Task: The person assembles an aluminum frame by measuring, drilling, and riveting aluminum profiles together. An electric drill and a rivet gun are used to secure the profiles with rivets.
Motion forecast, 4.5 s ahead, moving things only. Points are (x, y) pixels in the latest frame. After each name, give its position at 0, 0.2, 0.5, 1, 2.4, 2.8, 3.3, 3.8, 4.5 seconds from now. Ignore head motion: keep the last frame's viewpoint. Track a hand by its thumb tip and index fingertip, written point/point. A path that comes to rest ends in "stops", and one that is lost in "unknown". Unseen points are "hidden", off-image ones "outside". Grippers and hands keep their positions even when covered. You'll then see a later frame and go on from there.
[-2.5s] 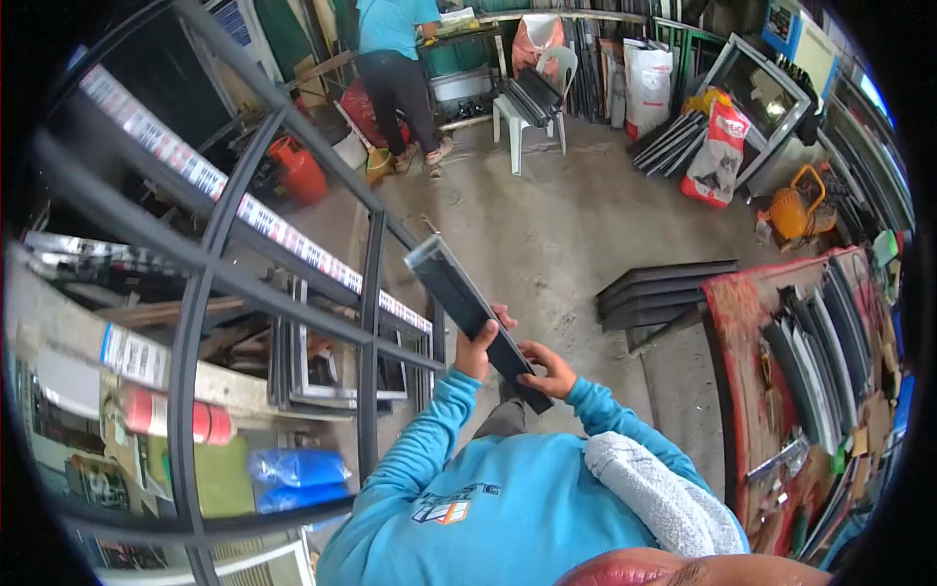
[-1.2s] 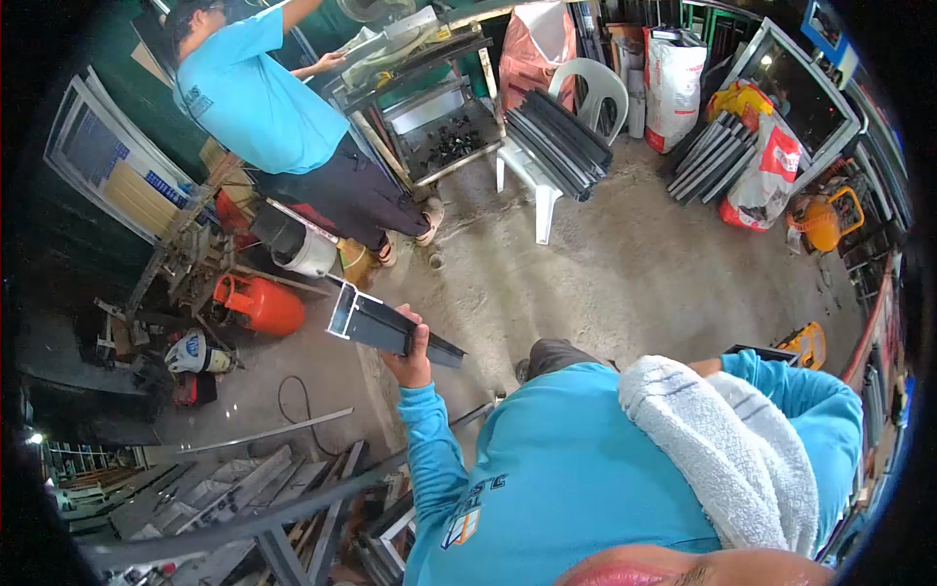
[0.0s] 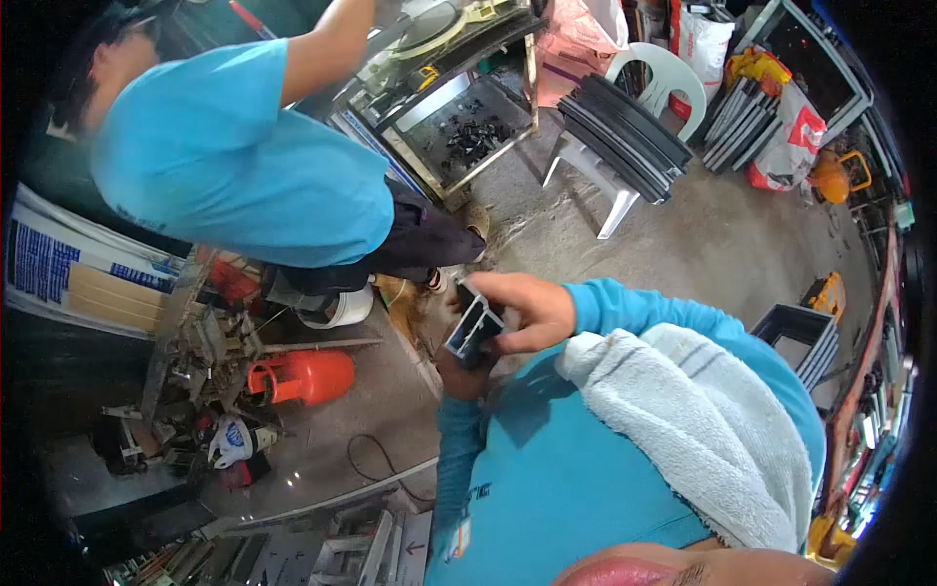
dark aluminum profile: (474, 331) (459, 326) (396, 359) (350, 378) (340, 389) (345, 382) (378, 351) (400, 335) (402, 334)
left hand: (501, 342)/(479, 315) (482, 350)/(464, 320) (425, 382)/(412, 353) (377, 402)/(364, 369) (335, 391)/(371, 354) (338, 376)/(379, 351) (357, 317)/(407, 330) (384, 296)/(422, 317) (375, 296)/(425, 316)
right hand: (501, 343)/(461, 298) (469, 347)/(442, 302) (382, 387)/(370, 339) (349, 392)/(328, 355) (321, 399)/(310, 345) (317, 391)/(311, 328) (355, 326)/(362, 264) (380, 292)/(399, 238) (384, 287)/(401, 236)

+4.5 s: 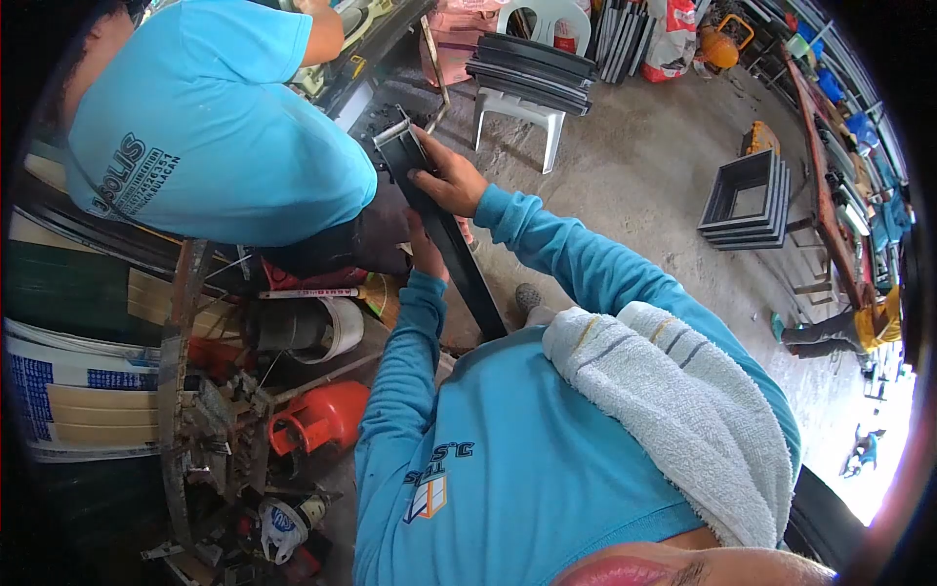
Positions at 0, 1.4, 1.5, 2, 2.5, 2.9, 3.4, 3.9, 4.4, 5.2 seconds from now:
dark aluminum profile: (442, 231) (466, 229) (468, 229) (443, 222) (416, 240) (355, 287) (253, 304) (206, 315) (224, 295) (276, 76)
left hand: (398, 213)/(454, 215) (421, 245)/(449, 216) (428, 247)/(457, 215) (426, 254)/(465, 227) (407, 268)/(430, 246) (350, 295)/(363, 279) (248, 310)/(259, 299) (187, 320)/(194, 317) (189, 277)/(195, 276) (287, 76)/(277, 78)
right hand: (416, 176)/(417, 126) (473, 217)/(440, 171) (479, 222)/(447, 179) (489, 227)/(463, 189) (475, 247)/(455, 196) (426, 267)/(395, 218) (291, 285)/(259, 234) (296, 284)/(276, 261) (341, 277)/(320, 259) (261, 157)/(257, 142)

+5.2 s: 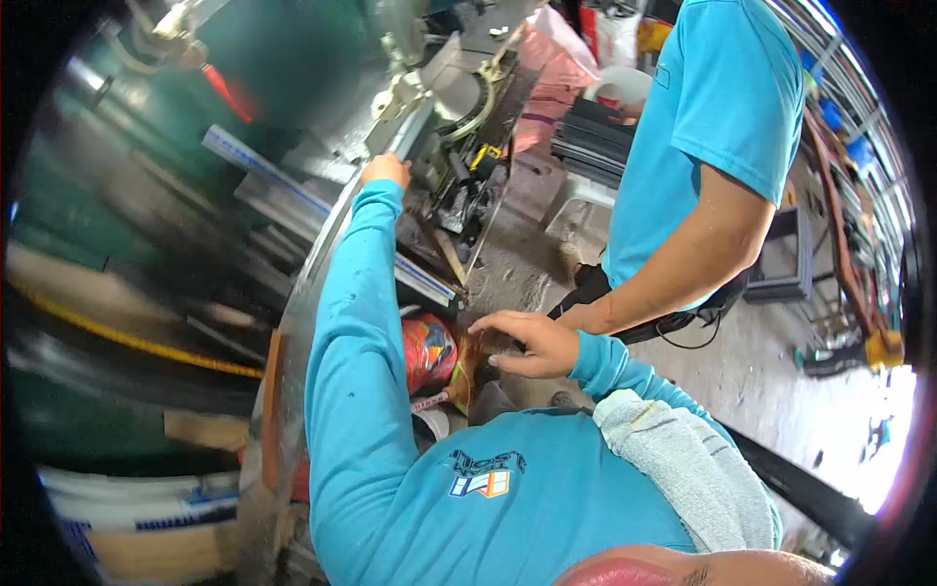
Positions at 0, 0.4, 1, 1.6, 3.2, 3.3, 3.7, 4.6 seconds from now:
dark aluminum profile: (389, 161) (383, 148) (392, 132) (394, 133) (397, 128) (397, 128) (395, 130) (391, 136)
miter saw head with teal handle: (398, 29) (398, 29) (414, 15) (421, 37) (426, 43) (426, 44) (437, 46) (458, 50)
left hand: (409, 165)/(390, 164) (385, 171)/(362, 157) (387, 163)/(362, 126) (391, 151)/(383, 141) (389, 153)/(392, 122) (389, 153)/(392, 122) unknown
right hand: (497, 356)/(477, 326) (468, 85)/(463, 75) (517, 191)/(500, 195) (530, 190)/(509, 191) (501, 128)/(470, 121) (500, 121)/(468, 113) unknown

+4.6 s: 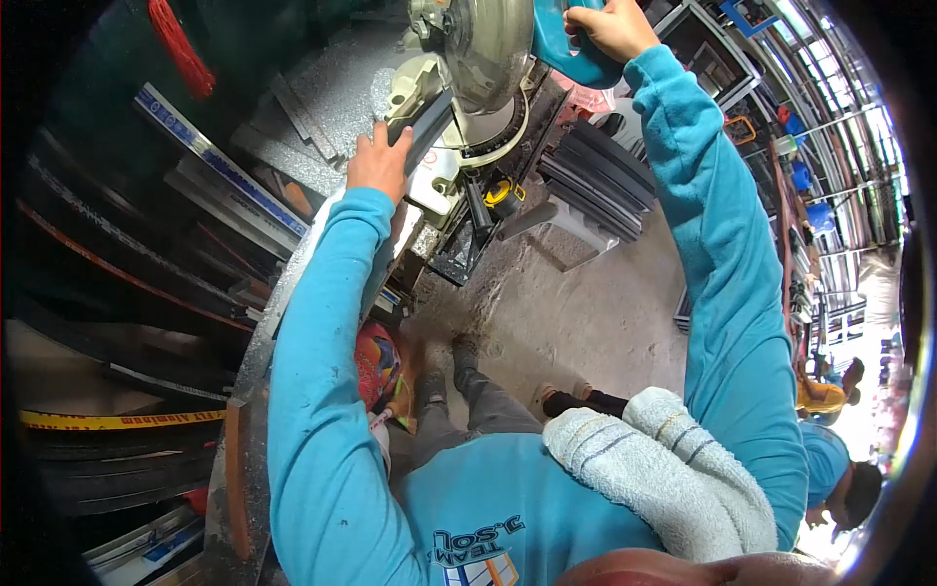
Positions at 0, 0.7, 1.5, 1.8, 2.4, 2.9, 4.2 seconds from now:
miter saw head with teal handle: (501, 44) (500, 51) (499, 51) (499, 52) (499, 45) (500, 48) (497, 72)
right hand: (576, 8)/outside (574, 24)/outside (573, 20)/outside (574, 22)/outside (574, 13)/outside (575, 17)/outside (566, 58)/outside

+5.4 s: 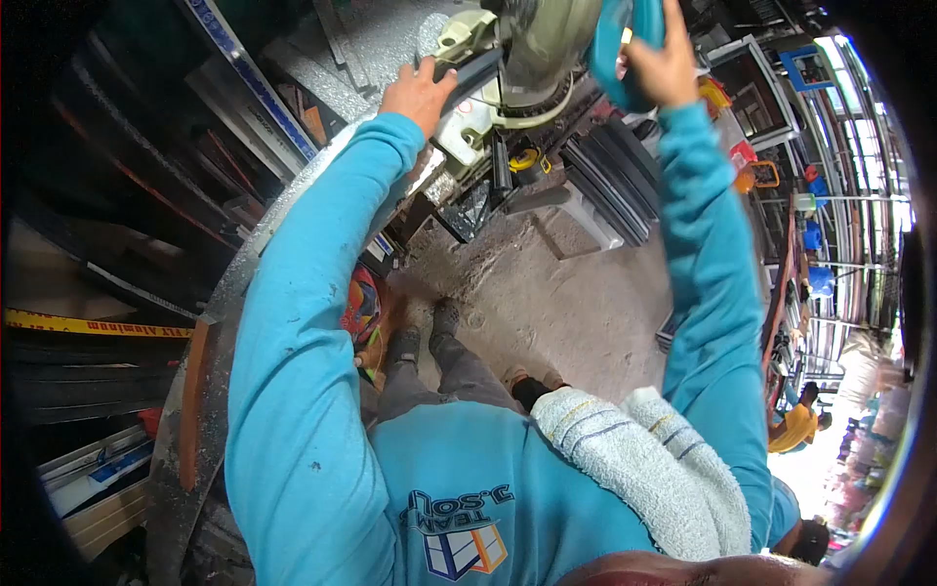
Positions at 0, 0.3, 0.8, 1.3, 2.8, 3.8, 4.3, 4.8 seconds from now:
dark aluminum profile: (454, 85) (457, 83) (456, 84) (456, 87) (441, 149) (767, 299) (784, 338) (767, 423)
miter saw head with teal handle: (556, 38) (566, 19) (563, 22) (559, 32) outside (827, 180) hidden hidden
left hand: (427, 103)/(455, 71) (429, 96)/(453, 73) (431, 95)/(454, 73) (427, 102)/(454, 71) (408, 173)/(434, 139) (771, 300)/(779, 287) (790, 338)/(794, 334) (762, 410)/(757, 411)
right hand: (632, 43)/outside outside (651, 8)/outside (643, 26)/outside unknown

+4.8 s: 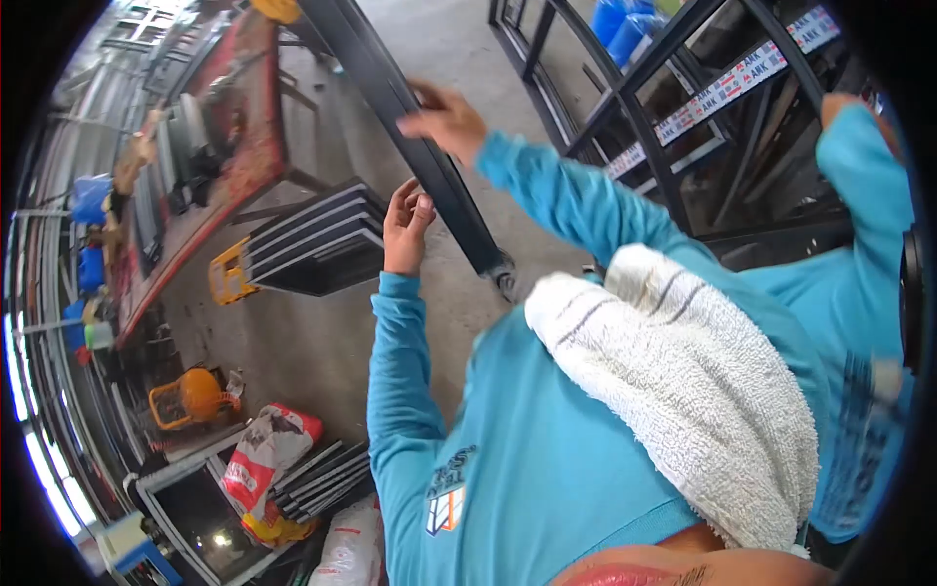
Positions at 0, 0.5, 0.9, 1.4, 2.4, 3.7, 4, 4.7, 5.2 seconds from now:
dark aluminum profile: (410, 129) outside outside outside outside (152, 34) (154, 40) (166, 38) (165, 39)
left hand: (423, 196)/(416, 180) outside outside outside outside (151, 32)/(143, 39) (155, 38)/(154, 41) (170, 36)/(172, 33) (171, 36)/(172, 34)
right hand: (403, 126)/(394, 87) outside outside outside outside (192, 11)/(192, 9) (201, 6)/(199, 4) (183, 8)/(183, 9) (180, 17)/(180, 19)

